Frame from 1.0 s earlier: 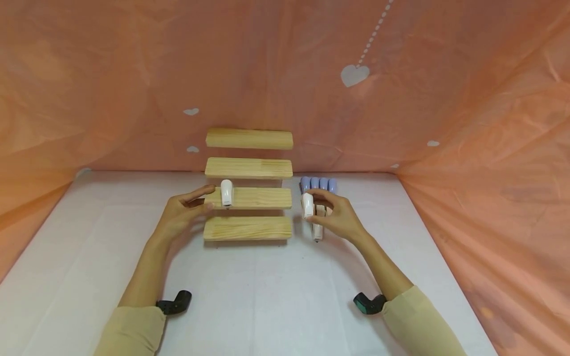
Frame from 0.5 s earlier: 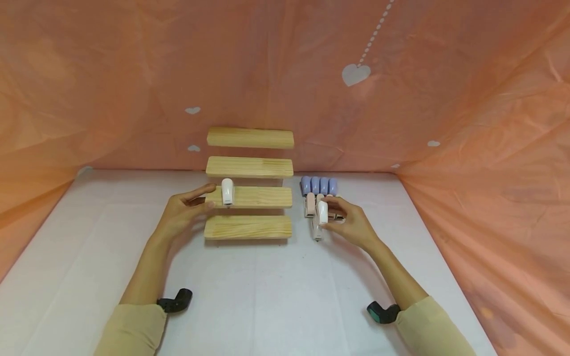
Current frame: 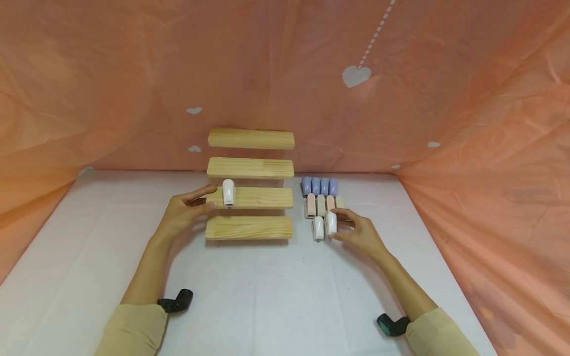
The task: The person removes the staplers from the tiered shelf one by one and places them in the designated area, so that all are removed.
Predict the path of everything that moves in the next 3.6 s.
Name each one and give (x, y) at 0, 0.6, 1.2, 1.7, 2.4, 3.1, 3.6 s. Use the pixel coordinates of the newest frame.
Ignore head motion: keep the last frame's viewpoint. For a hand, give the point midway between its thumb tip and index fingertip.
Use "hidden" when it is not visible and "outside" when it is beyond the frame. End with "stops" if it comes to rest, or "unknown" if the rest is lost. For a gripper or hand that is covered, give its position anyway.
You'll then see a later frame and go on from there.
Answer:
right hand: (327, 224) (324, 228) (329, 220) (304, 206) (257, 197) (226, 193) (224, 195)

